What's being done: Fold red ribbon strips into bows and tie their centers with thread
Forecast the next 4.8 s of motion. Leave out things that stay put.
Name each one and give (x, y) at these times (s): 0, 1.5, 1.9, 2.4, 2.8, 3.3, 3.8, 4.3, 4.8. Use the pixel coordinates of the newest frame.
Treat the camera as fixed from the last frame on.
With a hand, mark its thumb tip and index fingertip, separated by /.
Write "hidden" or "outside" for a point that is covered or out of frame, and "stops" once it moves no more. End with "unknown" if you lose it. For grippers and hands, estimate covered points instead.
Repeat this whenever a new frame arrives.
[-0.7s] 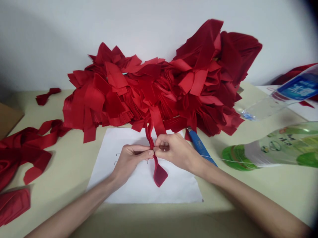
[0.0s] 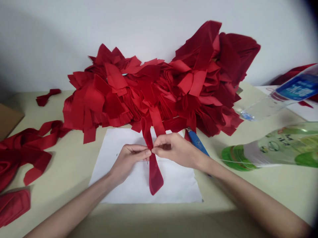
red ribbon bow: (152, 153) (146, 145) (143, 139) (161, 190) (157, 184) (150, 151) (155, 182) (154, 193) (149, 166)
green-labelled plastic bottle wound with thread: (276, 147) (289, 150) (288, 149) (292, 150) (286, 150) (282, 149) (280, 151) (276, 151) (273, 154)
thin white thread: (219, 159) (223, 157) (220, 153) (221, 159) (222, 164) (224, 160) (221, 166) (215, 166) (211, 167)
left hand: (154, 151)/(151, 158) (146, 143)/(145, 148) (145, 139)/(140, 147) (158, 188)/(159, 192) (159, 182)/(153, 185) (151, 150)/(151, 155) (158, 184)/(154, 183) (151, 194)/(150, 192) (147, 163)/(145, 169)
right hand: (156, 149)/(158, 155) (157, 139)/(158, 143) (156, 131)/(155, 134) (162, 163)/(159, 166) (159, 173)/(162, 181) (158, 150)/(157, 159) (156, 172)/(156, 177) (159, 167)/(156, 174) (163, 166)/(157, 168)

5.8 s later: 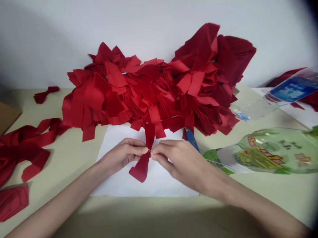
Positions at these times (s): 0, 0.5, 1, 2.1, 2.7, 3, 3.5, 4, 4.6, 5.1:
red ribbon bow: (149, 151) (149, 169) (148, 173) (148, 157) (150, 152) (148, 145) (144, 142) (139, 138) (139, 139) (135, 138)
blue utility knife: (193, 141) (193, 141) (193, 141) (193, 141) (193, 141) (193, 141) (210, 149) (200, 142) (169, 145) (159, 152)
green-labelled plastic bottle wound with thread: hidden (258, 155) (255, 156) hidden hidden (261, 136) (280, 140) (267, 150) stops
thin white thread: (213, 162) (213, 168) (215, 169) hidden hidden hidden (191, 149) (190, 153) (198, 155) (205, 156)
left hand: (149, 154)/(149, 158) (153, 169)/(151, 173) (153, 175)/(147, 178) (147, 156)/(151, 158) (152, 150)/(152, 153) (150, 145)/(153, 149) (146, 143)/(148, 148) (140, 139)/(141, 143) (141, 140)/(144, 143) (137, 137)/(138, 142)
right hand: (157, 154)/(157, 161) (156, 164)/(158, 171) (157, 166)/(158, 174) (150, 159)/(148, 152) (150, 149)/(163, 151) (164, 141)/(163, 147) (196, 129)/(197, 133) (195, 134)/(195, 129) (172, 156)/(169, 144) (154, 166)/(158, 153)

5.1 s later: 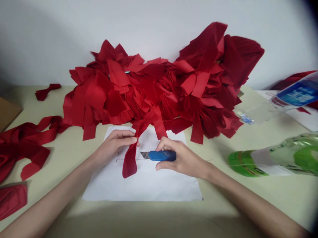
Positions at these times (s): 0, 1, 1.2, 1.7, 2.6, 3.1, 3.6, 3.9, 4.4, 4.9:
red ribbon bow: (137, 139) (141, 142) (133, 136) (149, 144) (156, 151) (150, 161) (151, 158) (152, 155) (152, 155) (152, 151)
blue utility knife: (161, 155) (175, 150) (185, 142) (179, 140) (191, 144) stops
left hand: (139, 138)/(139, 143) (144, 141)/(146, 145) (137, 137)/(137, 140) (151, 145)/(154, 149) (159, 152)/(156, 160) (151, 160)/(151, 163) (156, 164)/(156, 165) (155, 159)/(154, 164) (156, 158)/(154, 160) (156, 153)/(158, 154)
right hand: (155, 169)/(160, 155) (159, 148)/(162, 140) (168, 141)/(171, 131) (171, 143)/(168, 133) (161, 147)/(163, 155) (155, 160)/(154, 167) (154, 156)/(154, 163) (154, 152)/(154, 158) (157, 151)/(157, 157) (157, 149)/(157, 155)

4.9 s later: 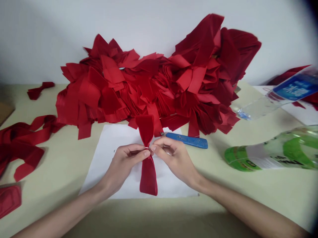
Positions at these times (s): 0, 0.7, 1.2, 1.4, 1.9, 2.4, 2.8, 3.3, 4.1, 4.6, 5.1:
red ribbon bow: (148, 148) (148, 149) (149, 148) (148, 147) (149, 150) (148, 149) (148, 149) (149, 149) (145, 152) (155, 153) (151, 155)
left hand: (151, 150)/(154, 151) (149, 146)/(157, 155) (150, 148)/(152, 154) (148, 147)/(151, 153) (149, 149)/(149, 150) (150, 151)/(150, 150) (151, 151)/(151, 150) (152, 153)/(158, 153) (142, 156)/(146, 140) (129, 152)/(130, 152) (125, 153)/(123, 154)
right hand: (152, 146)/(152, 152) (151, 147)/(152, 154) (153, 146)/(152, 151) (152, 147)/(151, 150) (151, 150)/(152, 153) (153, 148)/(151, 152) (153, 149)/(152, 150) (151, 150)/(154, 148) (162, 153)/(159, 147) (176, 150)/(174, 146) (174, 149)/(175, 148)

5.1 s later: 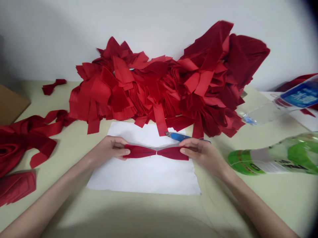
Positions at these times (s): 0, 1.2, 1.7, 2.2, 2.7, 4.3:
red ribbon bow: (156, 153) (150, 154) (151, 154) (151, 154) (150, 154) (159, 151)
long red ribbon strip: (46, 128) (46, 128) (46, 128) (46, 128) (46, 128) (56, 130)
left hand: (132, 149)/(130, 150) (123, 152)/(121, 148) (111, 130)/(110, 135) (115, 136)/(114, 141) (113, 133)/(112, 137) (72, 113)/(74, 112)
right hand: (179, 148)/(180, 148) (178, 154)/(182, 149) (204, 129)/(198, 132) (186, 142)/(184, 143) (153, 154)/(151, 154) (164, 154)/(161, 153)

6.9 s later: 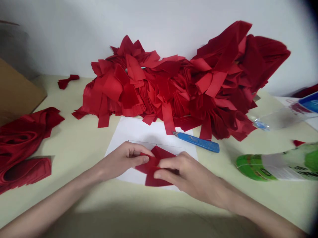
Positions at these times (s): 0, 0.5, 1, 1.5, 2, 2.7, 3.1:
long red ribbon strip: (156, 165) (153, 167) (156, 154) (162, 152) (165, 147) (166, 143) (166, 144)
left hand: (151, 157)/(156, 162) (150, 170)/(164, 166) (122, 140)/(127, 140) (138, 144)/(131, 148) (137, 142)/(122, 147) (136, 142)/(127, 148) (135, 141)/(129, 148)
right hand: (155, 170)/(167, 183) (151, 169)/(162, 178) (192, 156)/(192, 163) (187, 155)/(190, 154) (196, 146)/(194, 147) (199, 143)/(196, 144) (200, 142)/(200, 147)

